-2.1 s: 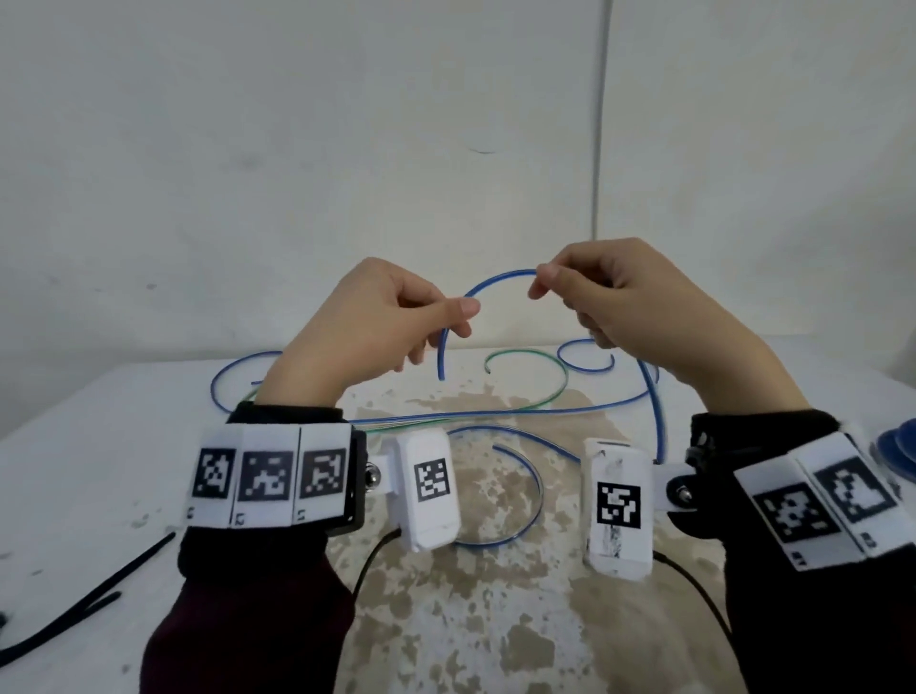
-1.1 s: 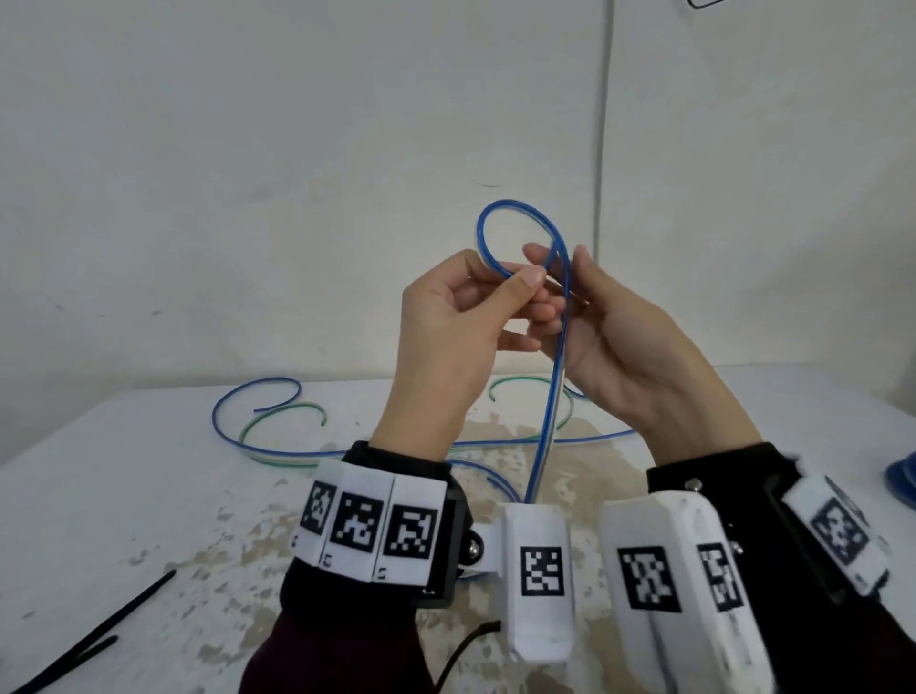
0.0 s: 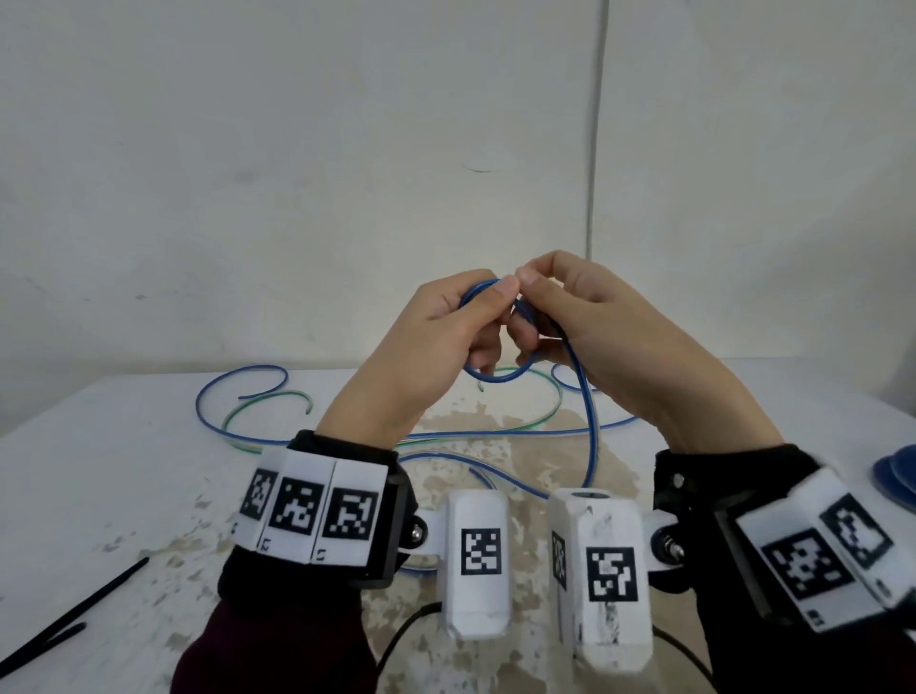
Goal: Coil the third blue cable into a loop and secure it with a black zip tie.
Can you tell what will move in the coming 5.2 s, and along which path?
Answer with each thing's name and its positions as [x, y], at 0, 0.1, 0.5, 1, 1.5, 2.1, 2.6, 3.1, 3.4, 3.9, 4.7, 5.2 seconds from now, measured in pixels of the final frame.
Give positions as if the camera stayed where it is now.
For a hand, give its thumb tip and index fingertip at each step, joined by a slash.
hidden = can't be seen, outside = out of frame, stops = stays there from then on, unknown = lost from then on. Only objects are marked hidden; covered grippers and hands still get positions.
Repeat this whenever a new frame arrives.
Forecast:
blue cable: [572, 361] [579, 368] [607, 383] [541, 336] [557, 345] [535, 314] [511, 357] [491, 302] [498, 322] [492, 354] [492, 312] [494, 316]
left hand: [510, 284]/[509, 333] [502, 285]/[495, 330] [499, 296]/[488, 340] [478, 237]/[486, 285] [486, 250]/[478, 309] [446, 243]/[453, 287] [491, 302]/[512, 348] [450, 264]/[454, 289] [475, 252]/[474, 306] [485, 275]/[490, 337] [472, 241]/[474, 301] [479, 246]/[455, 304]
right hand: [513, 270]/[503, 296] [512, 272]/[501, 305] [515, 283]/[530, 333] [511, 270]/[474, 313] [520, 268]/[529, 303] [519, 269]/[504, 299] [506, 294]/[521, 351] [518, 250]/[518, 303] [513, 254]/[502, 314] [490, 281]/[494, 337] [515, 260]/[477, 306] [514, 256]/[511, 300]

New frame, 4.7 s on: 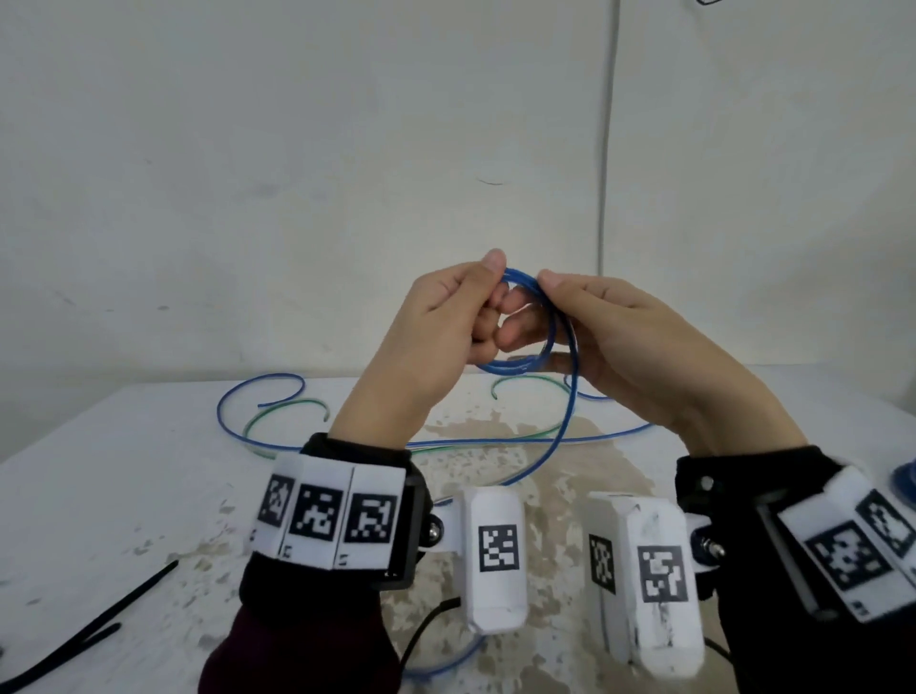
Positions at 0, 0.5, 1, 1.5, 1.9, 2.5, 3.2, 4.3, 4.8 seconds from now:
blue cable: [515, 322] [517, 326] [522, 326] [519, 333] [515, 315] [521, 337] [524, 337] [529, 346] [524, 333]
left hand: [496, 254]/[498, 312] [502, 259]/[481, 315] [507, 261]/[499, 314] [498, 258]/[493, 316] [491, 242]/[489, 313] [509, 259]/[504, 325] [516, 254]/[501, 326] [517, 287]/[522, 319] [537, 282]/[523, 309]
right hand: [537, 272]/[501, 316] [536, 268]/[534, 310] [543, 258]/[538, 308] [531, 262]/[528, 325] [538, 252]/[514, 317] [534, 260]/[527, 319] [540, 252]/[540, 317] [533, 267]/[535, 328] [542, 258]/[534, 318]

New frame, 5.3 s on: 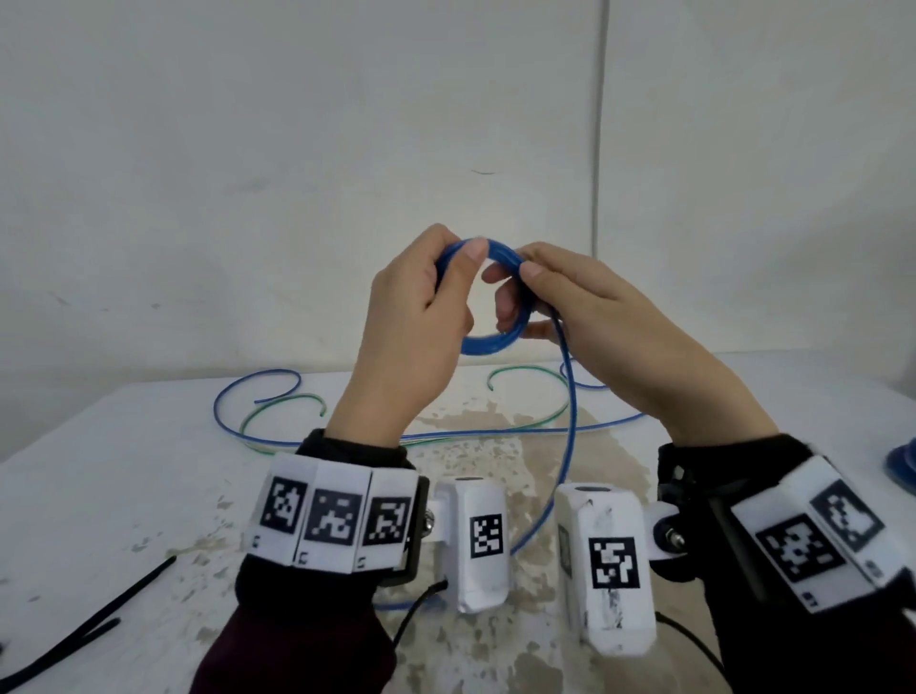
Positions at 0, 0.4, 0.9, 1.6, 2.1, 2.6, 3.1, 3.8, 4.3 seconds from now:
blue cable: [487, 296] [496, 301] [479, 341] [500, 305] [508, 318] [502, 318] [494, 282] [498, 291] [510, 293]
left hand: [477, 241]/[472, 283] [488, 245]/[482, 294] [479, 275]/[468, 326] [480, 242]/[489, 294] [491, 240]/[494, 307] [492, 250]/[485, 307] [472, 218]/[481, 272] [467, 224]/[473, 292] [486, 223]/[481, 291]
right hand: [525, 263]/[485, 290] [521, 248]/[489, 288] [491, 278]/[479, 323] [523, 238]/[497, 288] [528, 239]/[511, 301] [524, 244]/[511, 304] [535, 229]/[495, 281] [542, 234]/[511, 292] [554, 228]/[537, 290]

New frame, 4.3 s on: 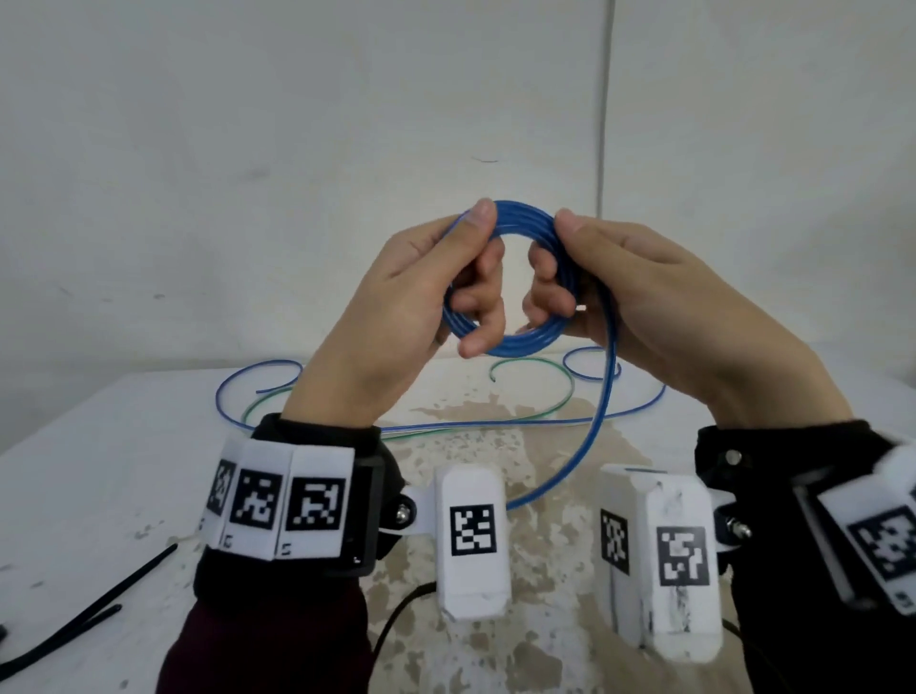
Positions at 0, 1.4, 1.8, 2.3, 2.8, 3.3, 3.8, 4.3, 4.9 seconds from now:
blue cable: [510, 279] [498, 322] [488, 254] [499, 291] [497, 310] [504, 325] [516, 302] [506, 281] [464, 259]
left hand: [486, 207]/[480, 277] [491, 250]/[498, 318] [442, 181]/[458, 248] [477, 229]/[468, 287] [477, 247]/[471, 300] [497, 248]/[482, 313] [489, 225]/[483, 296] [476, 210]/[486, 282] [423, 173]/[424, 257]
right hand: [556, 212]/[538, 275] [522, 248]/[521, 310] [545, 211]/[488, 260] [542, 230]/[509, 277] [524, 244]/[512, 297] [517, 234]/[507, 299] [546, 233]/[509, 266] [544, 232]/[519, 264] [527, 226]/[473, 259]

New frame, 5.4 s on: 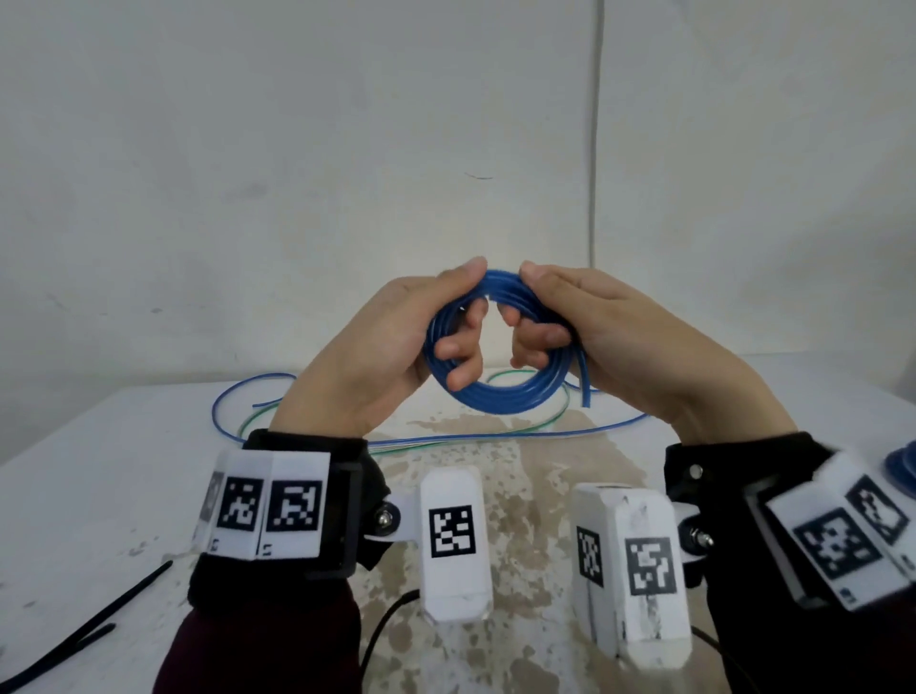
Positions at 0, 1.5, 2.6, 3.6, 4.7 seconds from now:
blue cable: [499, 341] [434, 321] [415, 303] [450, 350] [467, 317]
left hand: [477, 259]/[468, 324] [429, 241]/[413, 299] [393, 213]/[392, 278] [505, 287]/[464, 351] [429, 230]/[442, 294]
right hand: [523, 261]/[510, 318] [527, 253]/[531, 274] [493, 256]/[440, 321] [495, 284]/[541, 363] [511, 270]/[458, 300]

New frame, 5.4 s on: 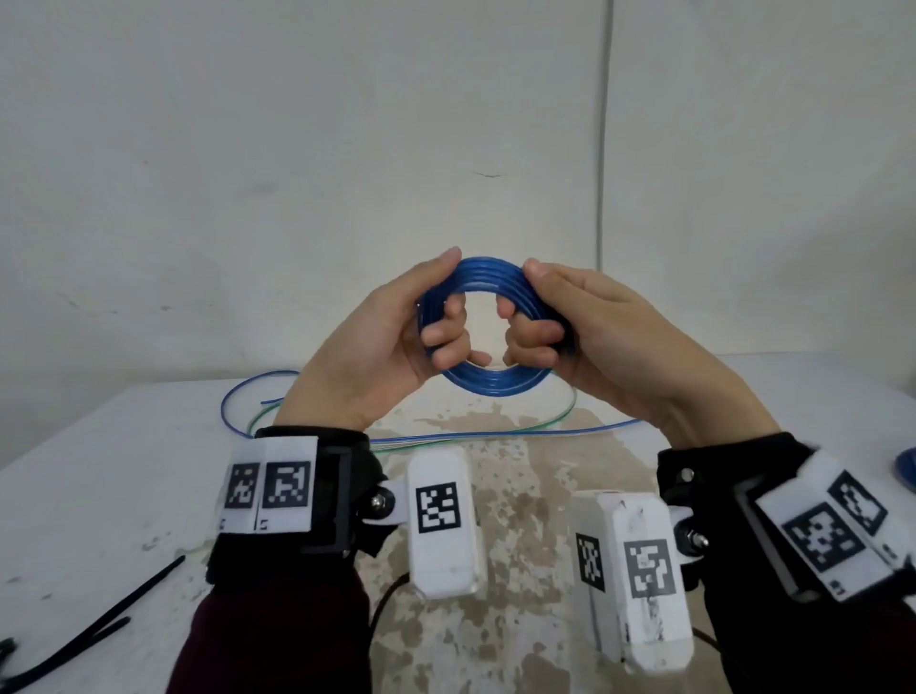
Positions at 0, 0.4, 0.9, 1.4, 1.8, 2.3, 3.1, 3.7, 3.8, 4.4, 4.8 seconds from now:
blue cable: [491, 326] [508, 371] [483, 342] [482, 324] [333, 430] [188, 543] [210, 542] [457, 410] [491, 402] [491, 386] [486, 383]
black zip tie: [109, 615] [109, 615] [109, 615] [109, 615] [109, 615] [43, 656] [29, 579] [398, 322] [437, 317] [487, 366] [484, 370]
left hand: [461, 252]/[457, 311] [510, 325]/[513, 313] [471, 283]/[483, 283] [453, 263]/[463, 259] [242, 411]/[260, 421] [85, 624]/[94, 614] [92, 550]/[90, 555] [414, 340]/[412, 325] [448, 325]/[441, 303] [463, 305]/[481, 319] [477, 308]/[477, 331]
right hand: [526, 263]/[504, 314] [518, 292]/[525, 335] [523, 283]/[487, 330] [520, 265]/[505, 310] [372, 366]/[357, 414] [223, 458]/[203, 519] [236, 455]/[225, 516] [463, 338]/[478, 395] [496, 330]/[511, 382] [495, 322]/[503, 370] [486, 315]/[497, 367]

